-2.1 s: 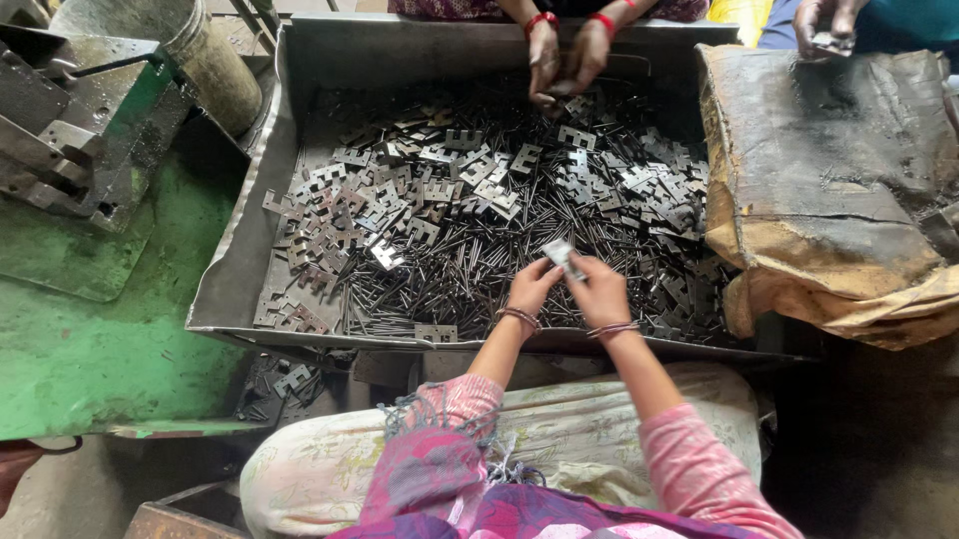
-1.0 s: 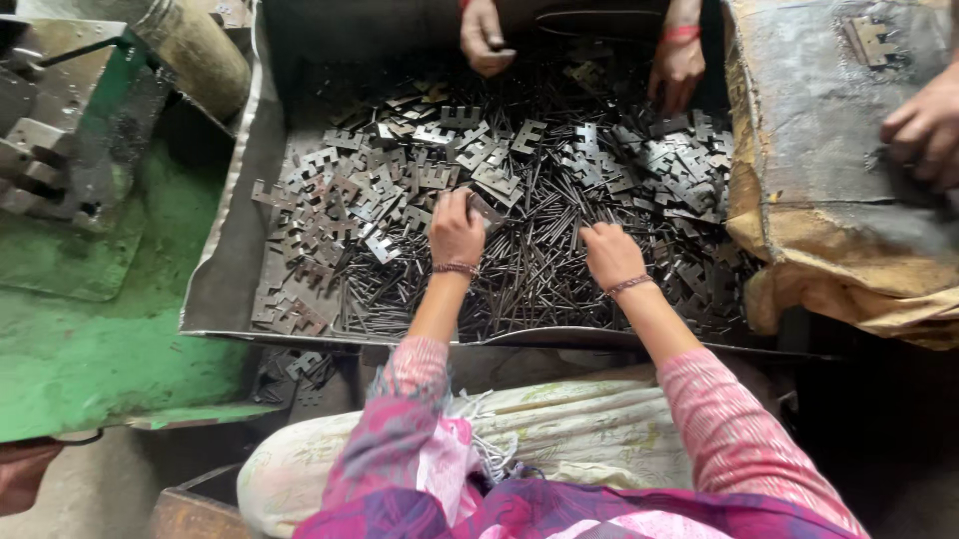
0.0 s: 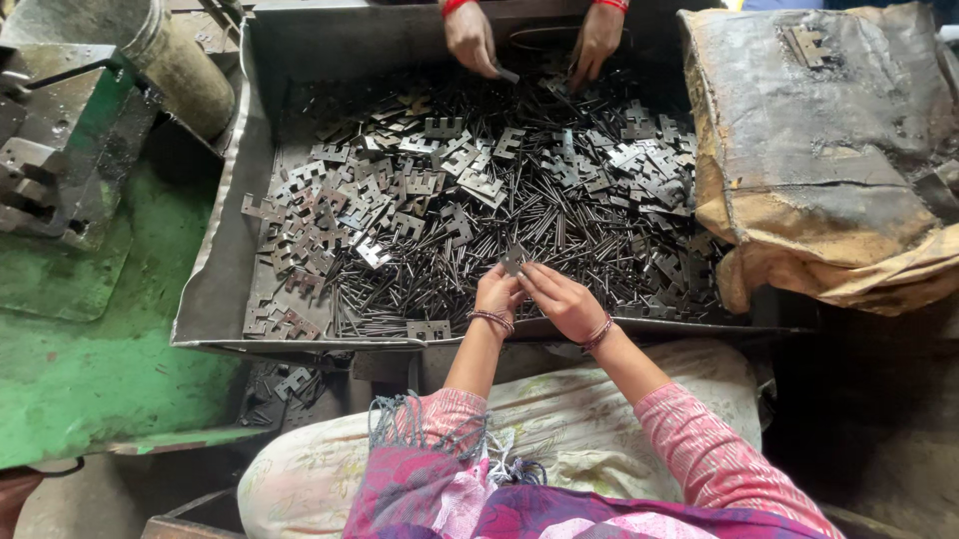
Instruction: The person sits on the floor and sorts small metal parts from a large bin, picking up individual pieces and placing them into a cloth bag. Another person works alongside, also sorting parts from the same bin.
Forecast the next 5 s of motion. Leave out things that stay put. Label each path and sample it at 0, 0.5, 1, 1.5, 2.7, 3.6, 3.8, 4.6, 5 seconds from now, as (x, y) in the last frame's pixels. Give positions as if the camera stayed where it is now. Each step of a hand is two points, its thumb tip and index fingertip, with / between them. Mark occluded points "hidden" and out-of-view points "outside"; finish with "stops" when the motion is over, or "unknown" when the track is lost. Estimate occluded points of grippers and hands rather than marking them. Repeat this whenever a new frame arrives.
steel hinge: (512, 260) (518, 266) (525, 276) (502, 272) (507, 261) (882, 161) (904, 154) hidden hidden
left hand: (522, 276)/(521, 261) (517, 282)/(517, 265) (515, 285)/(517, 266) (517, 276)/(511, 267) (516, 262)/(522, 252) (440, 233)/(430, 207) (478, 237)/(465, 212) (552, 228)/(545, 231) (511, 237)/(514, 234)
right hand: (541, 294)/(523, 273) (541, 291)/(524, 271) (669, 277)/(670, 277) (648, 283)/(664, 272) (522, 282)/(520, 257) (858, 189)/(868, 162) (710, 254)/(701, 236) (610, 286)/(610, 277) (650, 274)/(651, 271)

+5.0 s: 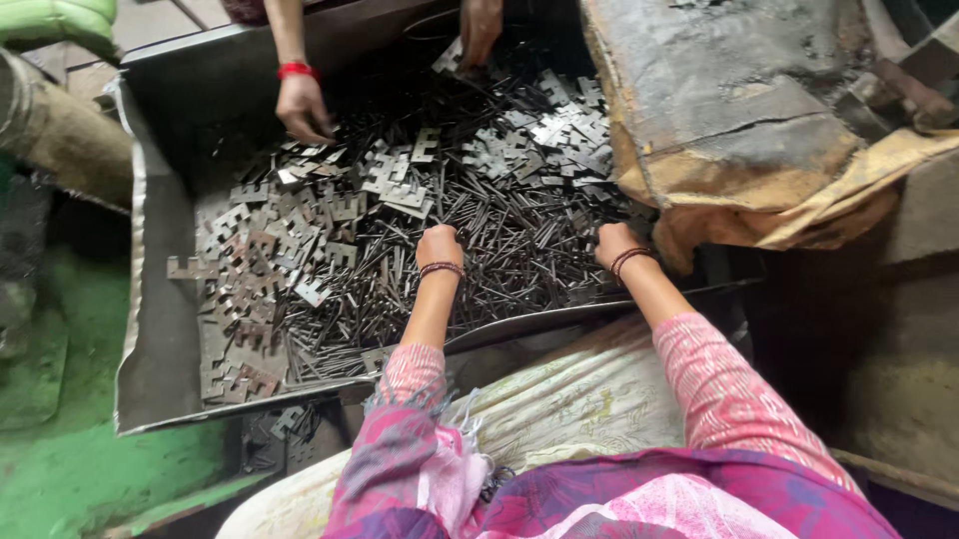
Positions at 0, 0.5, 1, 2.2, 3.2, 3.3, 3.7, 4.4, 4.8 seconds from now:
steel hinge: hidden (429, 293) (434, 292) (454, 291) (697, 124) (733, 100) (752, 100) stops
left hand: (450, 240)/(452, 236) (436, 278)/(429, 268) (435, 279)/(429, 270) (449, 267)/(453, 259) (371, 248)/(370, 233) (350, 254)/(341, 245) (333, 269)/(305, 260) (459, 277)/(466, 261) (458, 261)/(457, 263)
right hand: (599, 245)/(601, 241) (589, 244)/(600, 229) (575, 239)/(592, 212) (465, 300)/(454, 276) unknown

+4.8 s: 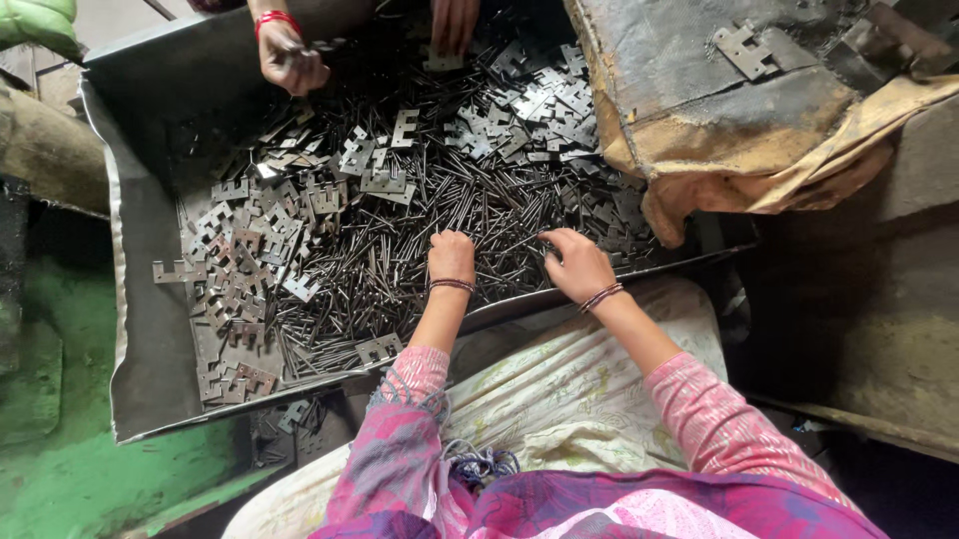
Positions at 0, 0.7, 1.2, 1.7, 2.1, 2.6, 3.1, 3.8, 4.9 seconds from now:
steel hinge: hidden (457, 270) (455, 270) (460, 270) (452, 258) (455, 273) (461, 253) (708, 10) (742, 43)
left hand: (456, 242)/(455, 244) (460, 256)/(455, 252) (461, 256)/(455, 248) (451, 238)/(459, 237) (450, 239)/(460, 241) (442, 242)/(454, 241) (465, 232)/(471, 224) (408, 233)/(408, 222) (420, 228)/(419, 220)
right hand: (554, 253)/(547, 235) (619, 180)/(627, 176) (589, 207)/(584, 193) (478, 253)/(469, 254) (477, 293)/(480, 289) (470, 268)/(453, 273) (472, 267)/(460, 232) (712, 17)/(722, 8) (525, 258)/(516, 238)

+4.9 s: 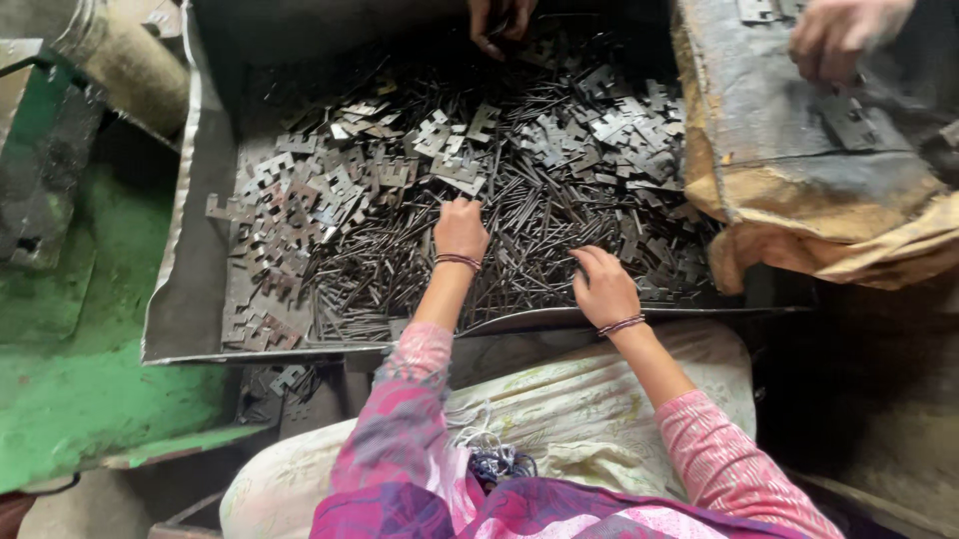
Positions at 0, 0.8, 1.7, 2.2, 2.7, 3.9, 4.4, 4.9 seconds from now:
rusty steel hinge: hidden (486, 215) (486, 265) (489, 266) (495, 243) (777, 128) (791, 129) (791, 129)
left hand: (473, 220)/(474, 211) (489, 217)/(482, 216) (477, 240)/(484, 245) (488, 247)/(497, 247) (504, 236)/(515, 236) (468, 179)/(467, 165) (420, 199)/(430, 191) (515, 203)/(517, 201)
right hand: (578, 272)/(573, 251) (698, 187)/(714, 173) (516, 274)/(503, 254) (507, 282)/(490, 261) (507, 274)/(506, 246) (796, 156)/(794, 130) (573, 276)/(560, 257) (572, 283)/(568, 269)

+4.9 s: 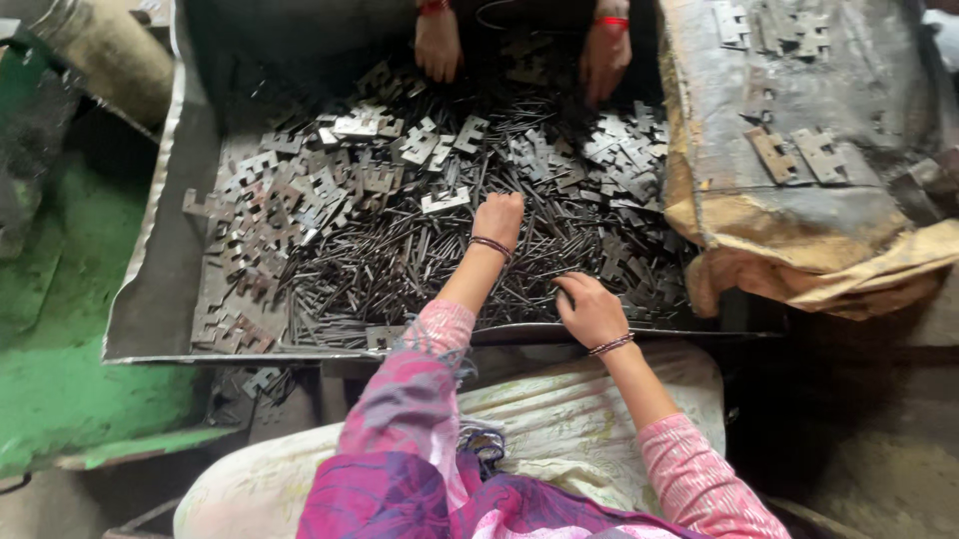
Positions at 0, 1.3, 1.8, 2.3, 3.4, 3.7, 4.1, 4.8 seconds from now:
steel hinge: hidden (478, 265) (471, 271) (476, 268) (487, 268) (487, 263) (501, 261) (515, 248)
left hand: (507, 212)/(508, 210) (481, 257)/(475, 244) (476, 259)/(471, 249) (472, 255)/(475, 248) (478, 254)/(488, 249) (483, 251)/(486, 241) (500, 254)/(504, 240) (521, 246)/(516, 230)
right hand: (560, 295)/(556, 280) (629, 260)/(632, 244) (616, 263)/(630, 239) (611, 240)/(618, 231) (506, 287)/(492, 271) (517, 269)/(504, 253) (516, 266)/(517, 251) (526, 274)/(526, 244)

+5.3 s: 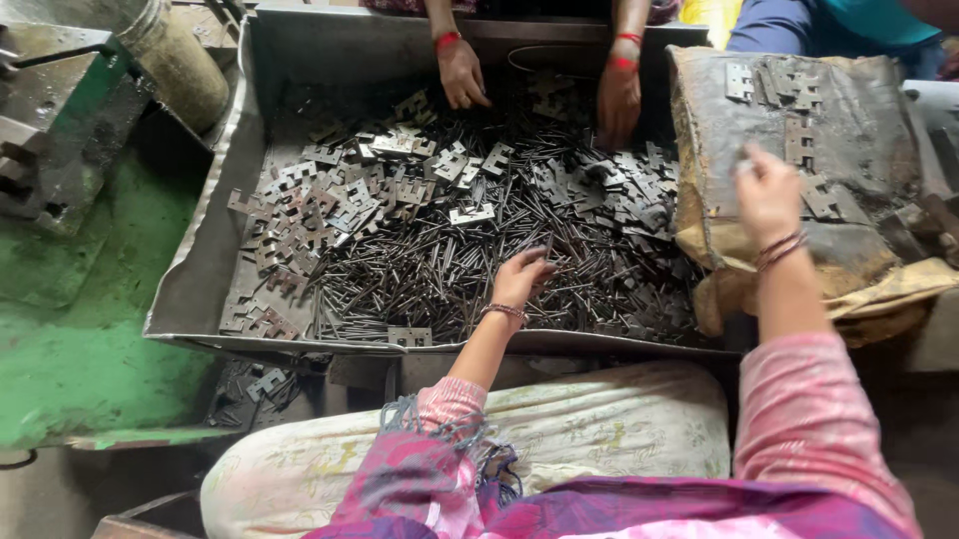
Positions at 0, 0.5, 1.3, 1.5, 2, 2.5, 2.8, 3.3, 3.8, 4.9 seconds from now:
steel hinge: (745, 165) (746, 133) hidden hidden hidden hidden hidden hidden hidden hidden
shiny notched hinge leaf: (472, 214) (472, 214) (469, 268) (474, 266) (486, 259) (497, 253) (493, 249) (484, 273) (488, 291) (495, 294)
dark notched hinge leaf: hidden hidden hidden hidden hidden hidden hidden hidden (573, 265) (520, 268)
thin steel pin: hidden hidden (551, 271) (575, 282) (582, 293) (583, 290) hidden hidden hidden hidden
left hand: (542, 261)/(547, 250) (447, 238)/(449, 231) (446, 267)/(452, 260) (471, 274)/(486, 262) (471, 244)/(471, 235) (477, 265)/(479, 258) (481, 254)/(479, 254) (490, 283)/(486, 276) (498, 286)/(493, 279) (502, 280)/(494, 267)
right hand: (740, 165)/(738, 159) (734, 144)/(756, 129) (553, 290)/(552, 269) (582, 300)/(584, 281) (602, 303)/(601, 290) (598, 302)/(596, 289) (624, 280)/(626, 272) (642, 241)/(640, 230) (583, 270)/(582, 258) (529, 271)/(521, 257)

